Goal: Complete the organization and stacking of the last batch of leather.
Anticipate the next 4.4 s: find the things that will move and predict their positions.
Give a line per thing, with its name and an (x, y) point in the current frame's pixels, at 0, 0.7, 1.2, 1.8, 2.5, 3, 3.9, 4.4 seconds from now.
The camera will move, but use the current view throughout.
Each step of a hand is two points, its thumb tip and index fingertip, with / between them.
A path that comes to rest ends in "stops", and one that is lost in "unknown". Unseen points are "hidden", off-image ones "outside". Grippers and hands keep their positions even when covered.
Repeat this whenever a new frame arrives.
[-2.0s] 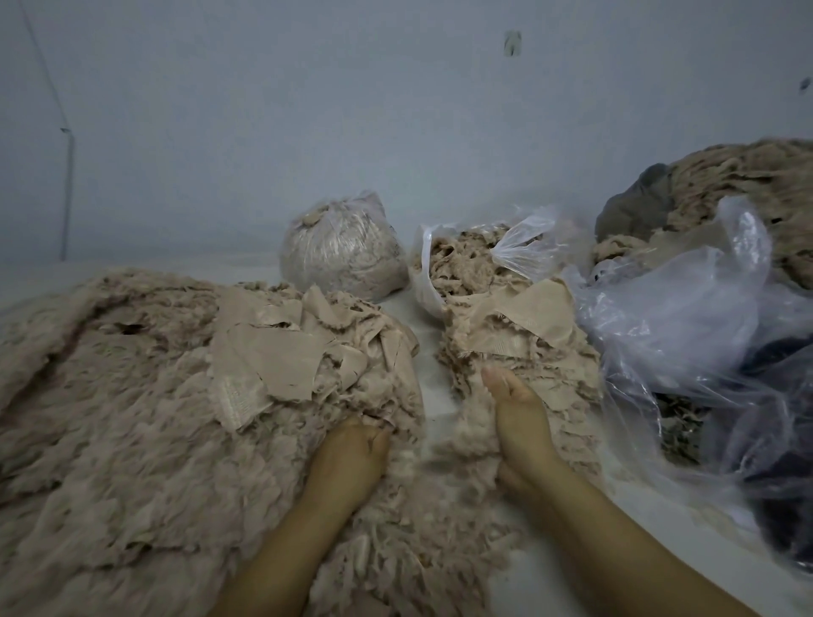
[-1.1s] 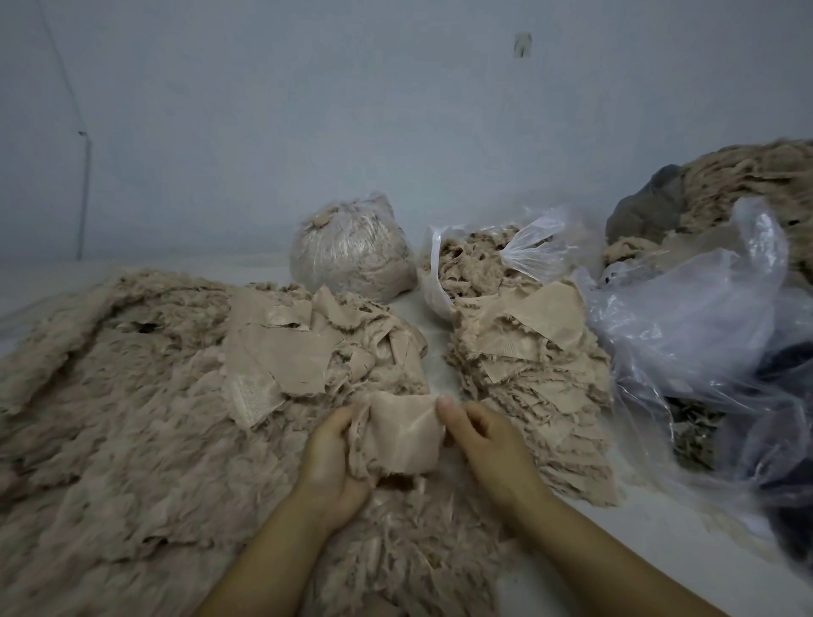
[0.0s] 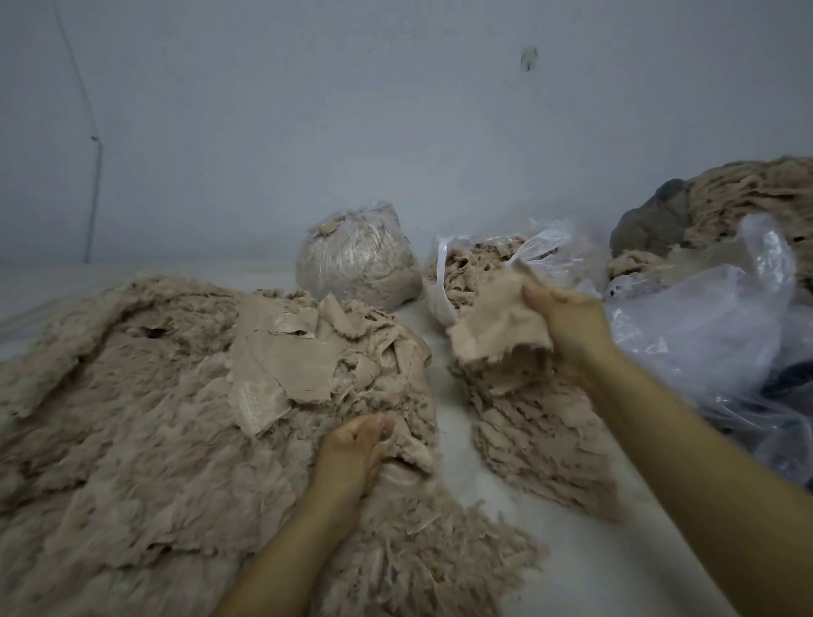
beige leather piece: (499, 324) (536, 319) (536, 319) (536, 319) (536, 319) (536, 319) hidden hidden
beige leather piece: hidden (414, 444) (461, 453) (513, 456) (433, 472) (476, 461) (539, 349) (539, 349)
beige leather piece: (301, 368) (301, 368) (301, 368) (301, 368) (301, 368) (301, 368) (298, 368) (372, 408)
left hand: (380, 418)/(396, 425) (373, 439)/(391, 401) (370, 439)/(392, 441) (392, 437)/(408, 452) (416, 421)/(436, 433) (393, 405)/(402, 436) (350, 413)/(365, 393) (349, 400)/(369, 395)
right hand: (523, 284)/(513, 298) (422, 449)/(420, 457) (497, 399)/(485, 416) (524, 377)/(502, 406) (452, 434)/(451, 447) (491, 403)/(480, 421) (315, 385)/(315, 376) (401, 398)/(401, 413)

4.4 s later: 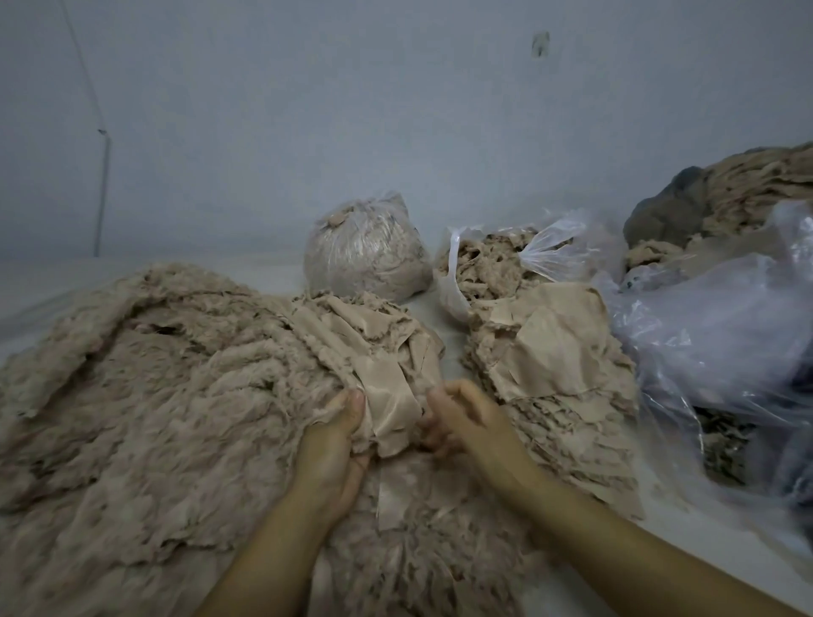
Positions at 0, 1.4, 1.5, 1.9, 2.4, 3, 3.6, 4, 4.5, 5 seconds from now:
large beige fur-backed leather sheet: (213, 426) (223, 422) (223, 422) (224, 423) (222, 420) (231, 420) (226, 423) (227, 424) (219, 426) (228, 423)
beige leather piece: (387, 401) (403, 471) (405, 474) (447, 437) (459, 401) (541, 313) stops
beige leather piece: hidden hidden hidden hidden hidden hidden hidden (439, 428) (412, 444) (440, 444)
left hand: (363, 393)/(384, 388) (356, 384)/(380, 406) (371, 386)/(397, 409) (423, 397)/(445, 402) (390, 390)/(402, 413) (401, 424)/(411, 427) (387, 409)/(397, 400) (410, 438)/(435, 417) (393, 417)/(402, 408) (423, 398)/(430, 428)
right hand: (418, 391)/(417, 406) (411, 421)/(432, 449) (398, 429)/(407, 453) (443, 388)/(430, 402) (481, 347)/(476, 375) (419, 441)/(427, 406) (429, 427)/(448, 413) (456, 413)/(453, 427) (417, 446)/(432, 467) (449, 411)/(459, 436)

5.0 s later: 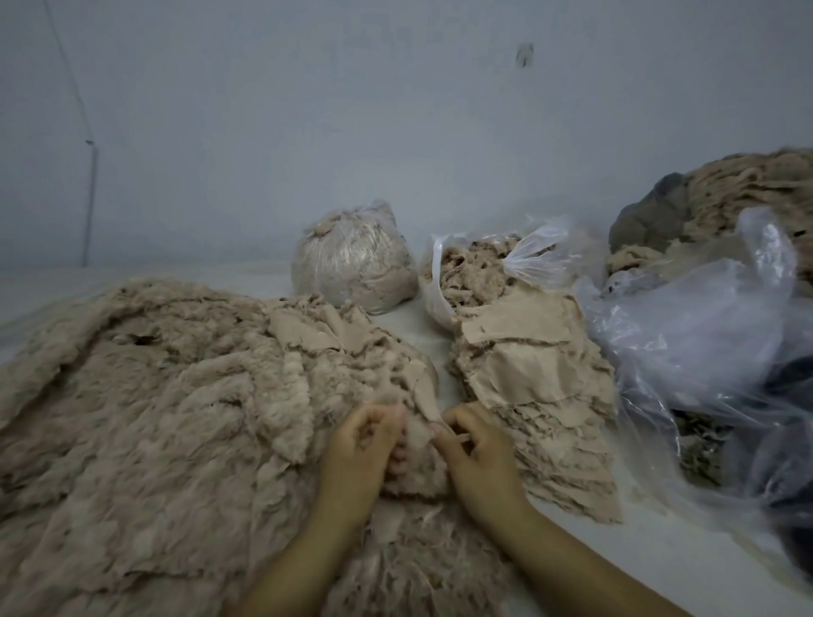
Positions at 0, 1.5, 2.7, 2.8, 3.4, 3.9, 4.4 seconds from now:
beige leather piece: (419, 452) (455, 428) (525, 329) stops
beige leather piece: hidden hidden (427, 435) (415, 448) (416, 457) (419, 479) (399, 476)
left hand: (400, 406)/(407, 436) (390, 409)/(410, 432) (395, 438)/(406, 416) (400, 442)/(415, 405) (380, 430)/(391, 422) (426, 441)/(434, 451) (379, 416)/(395, 415)
right hand: (428, 419)/(437, 443) (463, 374)/(447, 383) (417, 420)/(424, 424) (407, 431)/(400, 439) (419, 438)/(448, 469) (406, 493)/(403, 491) (421, 455)/(428, 479)

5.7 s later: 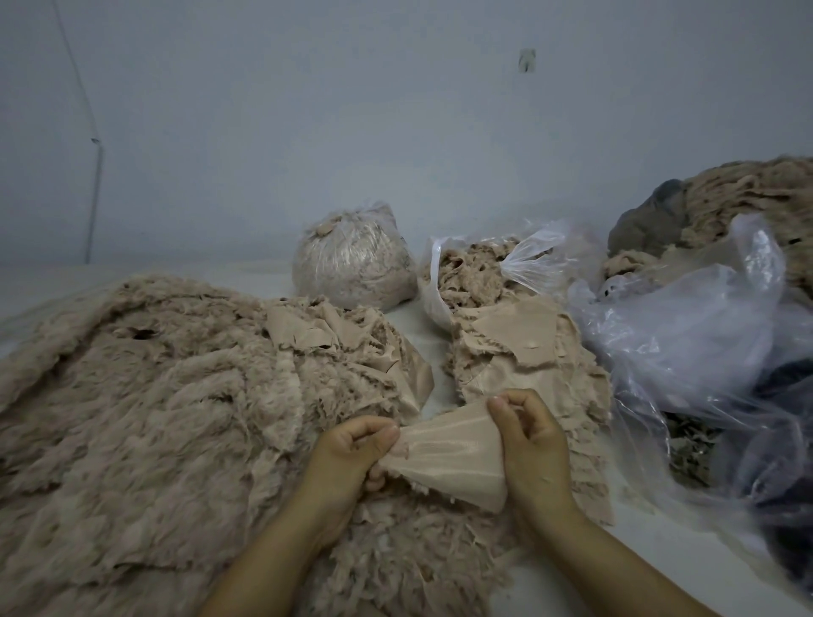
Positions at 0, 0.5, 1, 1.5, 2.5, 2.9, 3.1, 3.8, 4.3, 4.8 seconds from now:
large beige fur-backed leather sheet: (203, 433) (199, 430) (197, 431) (178, 431) (192, 431) (190, 431) (198, 428) stops
beige leather piece: (455, 454) (508, 356) (518, 354) stops
beige leather piece: hidden hidden hidden (311, 363) (382, 393) (442, 382) (399, 440) (432, 468) (430, 469) (462, 435)
left hand: (394, 431)/(402, 433) (376, 413)/(377, 439) (341, 397)/(348, 382) (276, 368)/(331, 363) (350, 390)/(368, 388) (349, 391)/(376, 392) (383, 406)/(409, 415) (366, 425)/(379, 431) (396, 439)/(403, 435) (355, 413)/(360, 417)
right hand: (490, 397)/(483, 408) (535, 295)/(530, 304) (342, 361)/(328, 361) (356, 393)/(332, 394) (404, 372)/(388, 360) (426, 365)/(416, 353) (383, 415)/(376, 414) (414, 482)/(418, 459) (430, 430)/(433, 437) (470, 397)/(463, 393)

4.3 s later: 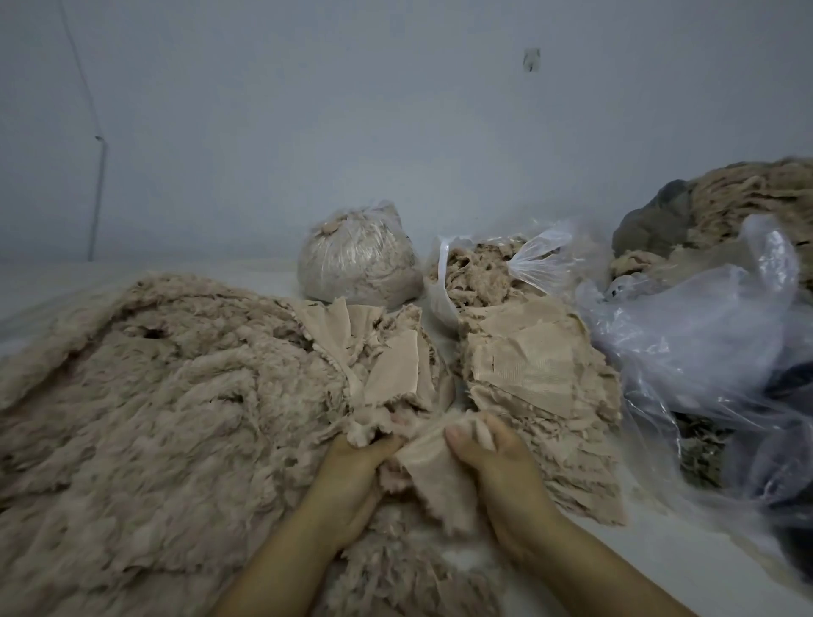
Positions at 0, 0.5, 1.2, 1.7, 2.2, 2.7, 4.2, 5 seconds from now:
beige leather piece: (442, 468) (473, 435) (528, 346) stops
beige leather piece: (396, 369) (396, 369) (398, 366) (380, 415) (402, 466) (429, 474) (453, 481) (449, 455)
left hand: (407, 438)/(415, 434) (366, 412)/(371, 416) (369, 400)/(386, 404) (352, 411)/(369, 412) (388, 417)/(394, 406) (368, 396)/(386, 407) (423, 426)/(398, 389) (427, 399)/(432, 425)
right hand: (442, 429)/(444, 437) (481, 397)/(474, 392) (396, 409)/(385, 371) (385, 455)/(392, 467) (418, 469)/(447, 462) (433, 462)/(450, 449) (438, 425)/(430, 427) (450, 377)/(467, 422)

